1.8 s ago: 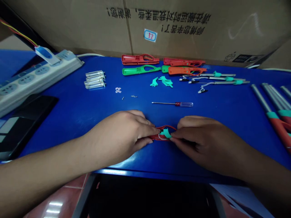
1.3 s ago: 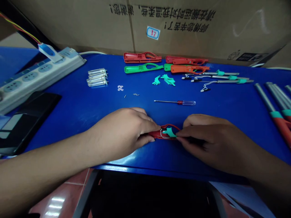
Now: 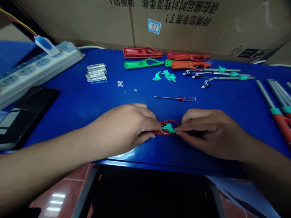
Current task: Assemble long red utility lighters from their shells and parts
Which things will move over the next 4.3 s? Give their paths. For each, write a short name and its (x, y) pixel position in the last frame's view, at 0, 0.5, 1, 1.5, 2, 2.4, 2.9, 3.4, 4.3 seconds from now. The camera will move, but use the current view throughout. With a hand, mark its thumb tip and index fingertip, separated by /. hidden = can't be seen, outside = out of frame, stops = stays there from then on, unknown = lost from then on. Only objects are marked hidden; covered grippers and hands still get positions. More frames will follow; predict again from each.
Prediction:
teal plastic trigger: (169, 128) (170, 128) (169, 128) (168, 127) (168, 129) (170, 130) (167, 130) (166, 135) (167, 135)
left hand: (155, 135)/(163, 134) (156, 135)/(162, 133) (153, 134)/(159, 128) (155, 136)/(164, 131) (157, 136)/(160, 135) (157, 136)/(166, 133) (158, 136)/(164, 140) (156, 140)/(168, 141) (149, 142)/(169, 142)
right hand: (182, 132)/(176, 136) (182, 130)/(177, 134) (181, 134)/(177, 138) (180, 132)/(177, 136) (179, 134)/(177, 139) (178, 134)/(176, 139) (177, 135)/(175, 142) (176, 139)/(175, 149) (176, 141)/(175, 144)

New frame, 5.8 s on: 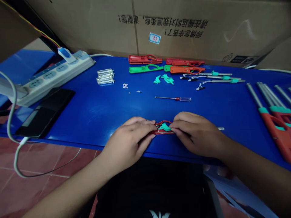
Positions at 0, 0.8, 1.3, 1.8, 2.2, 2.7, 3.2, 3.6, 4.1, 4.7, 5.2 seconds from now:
teal plastic trigger: (165, 127) (165, 127) (171, 122) (170, 120) (172, 122) (167, 126) (167, 125) (166, 126) stops
left hand: (154, 137)/(160, 129) (153, 136)/(157, 129) (156, 130)/(162, 126) (157, 126)/(154, 128) (159, 127)/(160, 127) (160, 126)/(161, 127) (161, 126)/(161, 126) (161, 134)/(167, 128) (157, 134)/(166, 133) stops
right hand: (175, 130)/(169, 132) (174, 130)/(170, 131) (178, 123)/(177, 128) (179, 120)/(177, 125) (180, 123)/(179, 128) (176, 130)/(173, 133) (175, 128)/(172, 131) (175, 129)/(174, 136) stops

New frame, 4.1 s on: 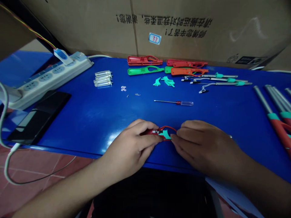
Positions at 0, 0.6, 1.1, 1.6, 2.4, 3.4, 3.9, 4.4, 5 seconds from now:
red lighter shell half: (157, 133) (158, 134) (158, 134) (157, 134) (156, 135) (152, 138) (153, 137) stops
left hand: (156, 143)/(165, 142) (157, 144)/(165, 140) (157, 143)/(164, 140) (156, 143)/(165, 141) (156, 142)/(163, 145) (154, 143)/(160, 133) (155, 145)/(161, 133) (156, 141)/(162, 130) (156, 141)/(162, 129)
right hand: (175, 141)/(175, 145) (175, 140)/(175, 146) (174, 140)/(175, 147) (173, 140)/(177, 145) (169, 138)/(169, 148) (166, 140)/(167, 144) (165, 142)/(168, 139) (162, 139)/(166, 140) (172, 140)/(171, 140)

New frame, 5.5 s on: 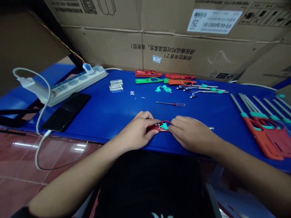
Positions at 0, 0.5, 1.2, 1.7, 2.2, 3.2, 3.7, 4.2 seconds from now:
left hand: (158, 130)/(163, 122) (158, 130)/(163, 123) (155, 131)/(164, 132) (156, 131)/(165, 132) (156, 131)/(165, 131) (160, 133)/(164, 125) (160, 133)/(159, 130) (160, 133)/(161, 134)
right hand: (171, 131)/(172, 132) (171, 130)/(168, 132) (177, 125)/(172, 128) (172, 131)/(171, 136) (172, 132)/(168, 136) (170, 132)/(167, 130) (172, 128)/(168, 129) (172, 131)/(168, 130)

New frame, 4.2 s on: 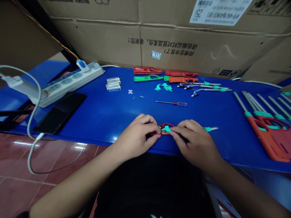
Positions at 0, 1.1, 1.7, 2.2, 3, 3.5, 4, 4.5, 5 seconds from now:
teal plastic trigger: (166, 129) (171, 128) (176, 122) (196, 113) (192, 114) stops
red lighter shell half: (159, 130) (162, 128) (164, 130) (166, 130) (166, 132) (167, 132) (167, 132) (168, 132) (162, 129)
metal nozzle tube with teal collar: (206, 129) (206, 129) (206, 129) (206, 129) (192, 134) (192, 135) (192, 134) (198, 137) (209, 136)
left hand: (160, 135)/(161, 136) (161, 133)/(163, 134) (161, 138)/(162, 140) (168, 139)/(170, 135) (178, 135)/(179, 136) (177, 135)/(180, 134) (175, 135)/(180, 133) (176, 136)/(180, 133) (159, 136)/(162, 128)
right hand: (173, 132)/(169, 131) (177, 130)/(174, 131) (181, 123)/(178, 124) (200, 115)/(198, 115) (188, 133)/(185, 133) (188, 134)/(182, 130) (191, 134)/(184, 130) (188, 133)/(184, 134) (189, 131)/(186, 126)

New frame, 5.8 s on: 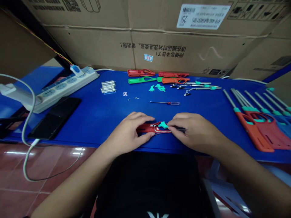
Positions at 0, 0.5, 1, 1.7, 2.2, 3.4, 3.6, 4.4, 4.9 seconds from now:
left hand: (154, 132)/(157, 120) (153, 134)/(157, 128) (153, 134)/(156, 129) (152, 134)/(155, 122) (155, 134)/(156, 124) (155, 135)/(156, 130) stops
right hand: (170, 127)/(166, 129) (168, 130)/(163, 134) (166, 131)/(170, 139) (163, 131)/(165, 136) (159, 133)/(162, 133) (165, 129)/(164, 132) (167, 129)/(166, 131) (157, 128)/(156, 128) (157, 126)/(155, 129)

